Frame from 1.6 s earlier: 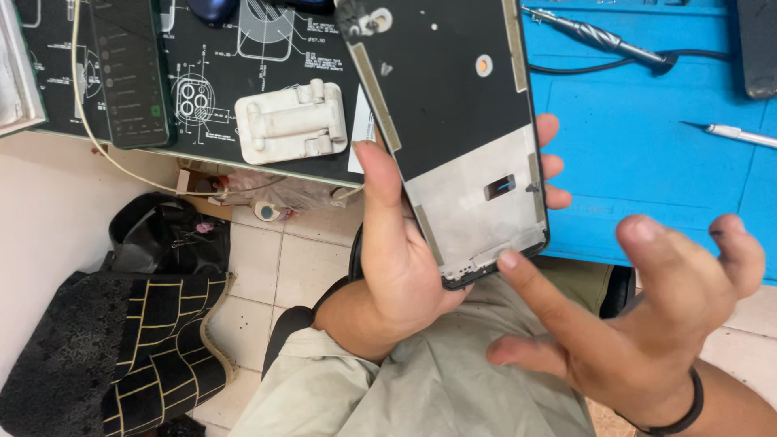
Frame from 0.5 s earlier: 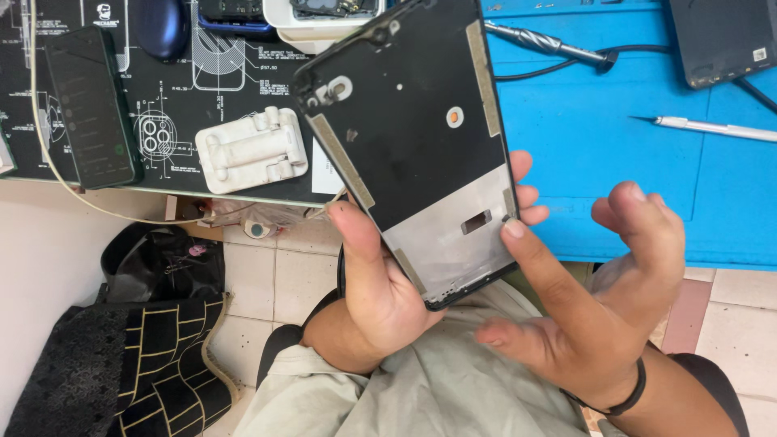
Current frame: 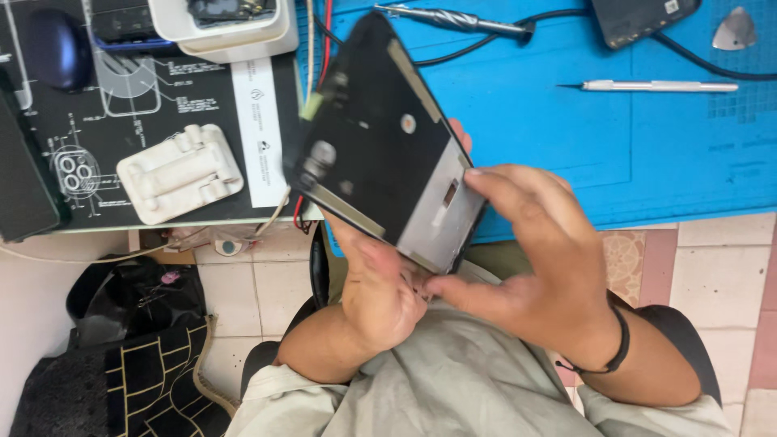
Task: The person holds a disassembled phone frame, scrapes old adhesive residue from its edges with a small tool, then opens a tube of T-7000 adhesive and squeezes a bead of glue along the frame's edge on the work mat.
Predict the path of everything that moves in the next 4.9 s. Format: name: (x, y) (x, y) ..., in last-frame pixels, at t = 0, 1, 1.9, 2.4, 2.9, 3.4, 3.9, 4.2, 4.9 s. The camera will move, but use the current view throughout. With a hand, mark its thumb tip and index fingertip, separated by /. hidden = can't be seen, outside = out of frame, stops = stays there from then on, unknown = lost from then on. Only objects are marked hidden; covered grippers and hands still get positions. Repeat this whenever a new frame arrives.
black and silver phone frame: (388, 148) (482, 173) stops
silver craft knife: (652, 86) (609, 85) (557, 145) (552, 140) (559, 142) (556, 141) (565, 144) (573, 153) (534, 150)
left hand: (369, 251)/(358, 136) (503, 236)/(515, 154) (523, 227)/(510, 144) (524, 226)/(509, 150) (521, 225)/(513, 145) (522, 226)/(515, 143) (521, 226)/(515, 135) (521, 226)/(514, 140) (521, 229)/(513, 142)
right hand: (432, 282)/(476, 173) (643, 112)/(631, 88) (568, 154)/(569, 143) (562, 152)/(572, 150) (567, 151)/(574, 147) (560, 148)/(569, 146) (568, 153)/(585, 153) (553, 138)/(575, 156) (539, 151)/(567, 172)

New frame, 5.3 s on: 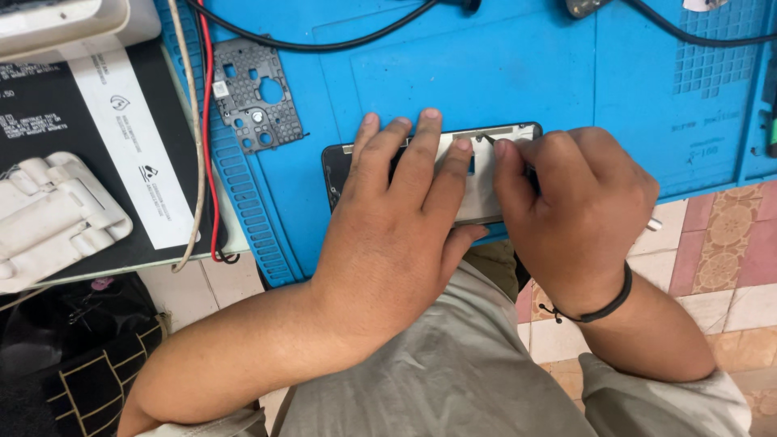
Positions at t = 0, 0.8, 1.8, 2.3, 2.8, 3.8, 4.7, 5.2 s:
left hand: (480, 235)/(466, 139) (480, 238)/(468, 141) (476, 236)/(464, 142) (477, 234)/(464, 143) (477, 237)/(465, 142) (477, 237)/(464, 142) (477, 320)/(485, 294) (282, 286)/(280, 286)
right hand: (502, 145)/(528, 166) (500, 146)/(531, 175) (486, 145)/(519, 172) (494, 151)/(524, 179) (493, 137)/(530, 174) (486, 151)/(519, 176) (518, 275)/(537, 287) unknown

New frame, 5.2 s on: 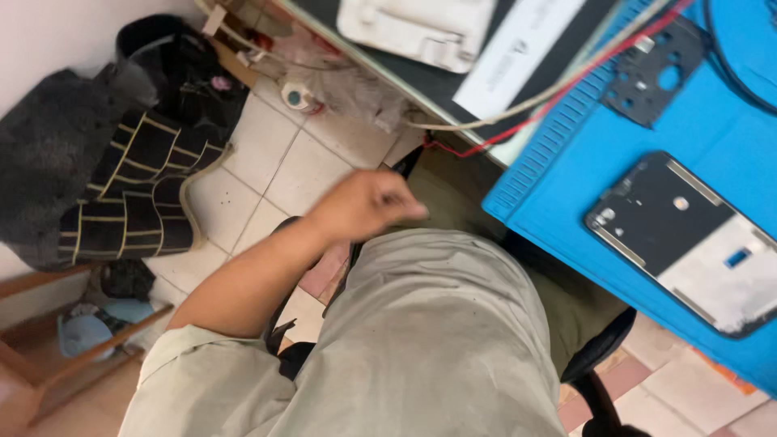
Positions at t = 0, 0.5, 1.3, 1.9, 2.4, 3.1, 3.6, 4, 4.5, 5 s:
black and silver phone frame: (692, 243) (692, 243) (692, 243) (692, 243) (692, 243) (692, 243) (687, 245) (681, 247) (677, 247) (670, 244)
left hand: (418, 209)/(409, 208) (406, 119)/(384, 87) (416, 177)/(409, 174) (387, 238)/(366, 235) (482, 239)/(495, 219) (473, 252)/(464, 244) (489, 253)/(485, 236) (490, 249)/(486, 223) (485, 249)/(482, 225) (558, 399)/(590, 349)

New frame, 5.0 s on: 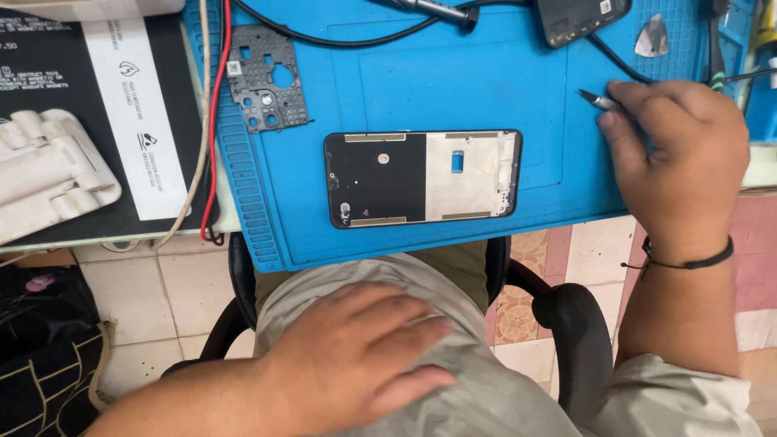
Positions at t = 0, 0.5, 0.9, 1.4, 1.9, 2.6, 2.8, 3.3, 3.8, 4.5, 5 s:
silver craft knife: (613, 107) (492, 145) (484, 149) (482, 148) (483, 149) (483, 150) (483, 154) (484, 153) (486, 153) hidden hidden
left hand: (437, 369)/(432, 307) (486, 280)/(472, 177) (482, 283)/(467, 179) (479, 284)/(467, 183) (481, 279)/(470, 180) (483, 278)/(471, 183) (483, 279)/(472, 184) (483, 277)/(472, 182) (482, 279)/(472, 184) (450, 325)/(448, 306) (392, 285)/(362, 285)
right hand: (625, 130)/(628, 108) (498, 152)/(514, 156) (492, 152)/(508, 159) (485, 154)/(504, 165) (484, 155)/(503, 168) (479, 154)/(505, 168) (479, 156)/(503, 168) (480, 157)/(505, 172) (482, 156)/(503, 168) (515, 299)/(523, 301) (743, 67)/(743, 54)

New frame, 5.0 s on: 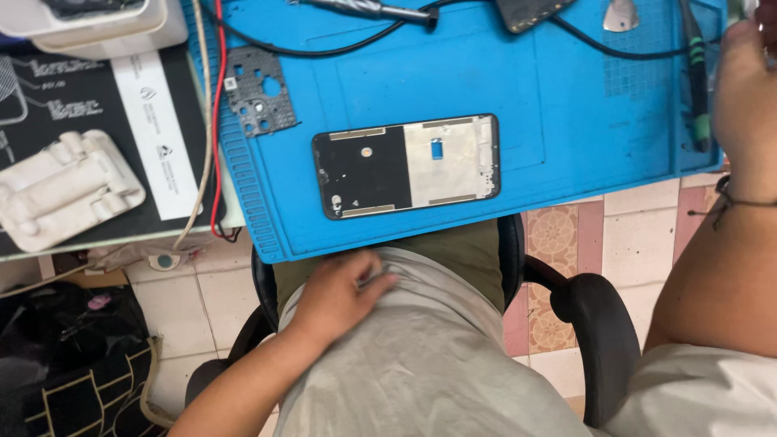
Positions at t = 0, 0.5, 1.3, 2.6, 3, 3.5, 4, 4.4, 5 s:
black and silver phone frame: (407, 166) (407, 166) (410, 170) (356, 296) (354, 299) (362, 298) (368, 286) (386, 282) (385, 278)
left hand: (399, 280)/(370, 282) (372, 249)/(353, 257) (387, 300)/(375, 266) (374, 391)/(367, 221) (377, 389)/(375, 221) (386, 386)/(377, 228) (389, 380)/(388, 227) (413, 363)/(403, 241) (406, 364)/(398, 229)
right hand: (736, 34)/(736, 21) (521, 132)/(531, 96) (423, 233)/(405, 119) (380, 272)/(368, 240) (376, 273)/(363, 241) (383, 259)/(374, 234) (418, 220)/(441, 177) (389, 214)/(409, 163) (397, 214)/(418, 163)

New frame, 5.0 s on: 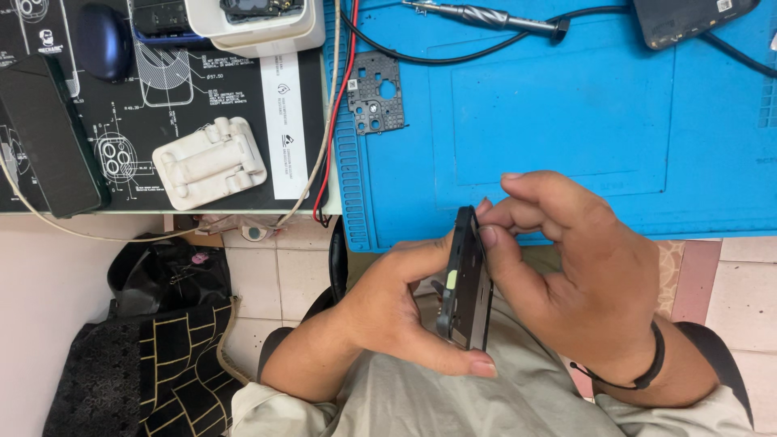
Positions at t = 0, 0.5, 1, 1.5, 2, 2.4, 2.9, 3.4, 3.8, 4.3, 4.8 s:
black and silver phone frame: (466, 285) (469, 286) (472, 280) (470, 285) (471, 278) (478, 278) (475, 282) (428, 289) (409, 243) (412, 237) (404, 238)
left hand: (475, 374)/(486, 239) (482, 372)/(486, 233) (485, 368)/(486, 223) (481, 376)/(493, 236) (481, 370)/(492, 243) (487, 368)/(494, 230) (486, 368)/(493, 232) (418, 355)/(472, 223) (343, 239)/(472, 188) (354, 231)/(472, 179) (399, 295)/(427, 168)
right hand: (491, 224)/(526, 178) (494, 229)/(533, 192) (491, 223)/(531, 182) (504, 225)/(518, 202) (505, 229)/(528, 177) (500, 223)/(539, 169) (500, 231)/(534, 180) (529, 234)/(536, 206) (556, 230)/(552, 212) (539, 238)/(543, 197) (602, 208)/(592, 194)

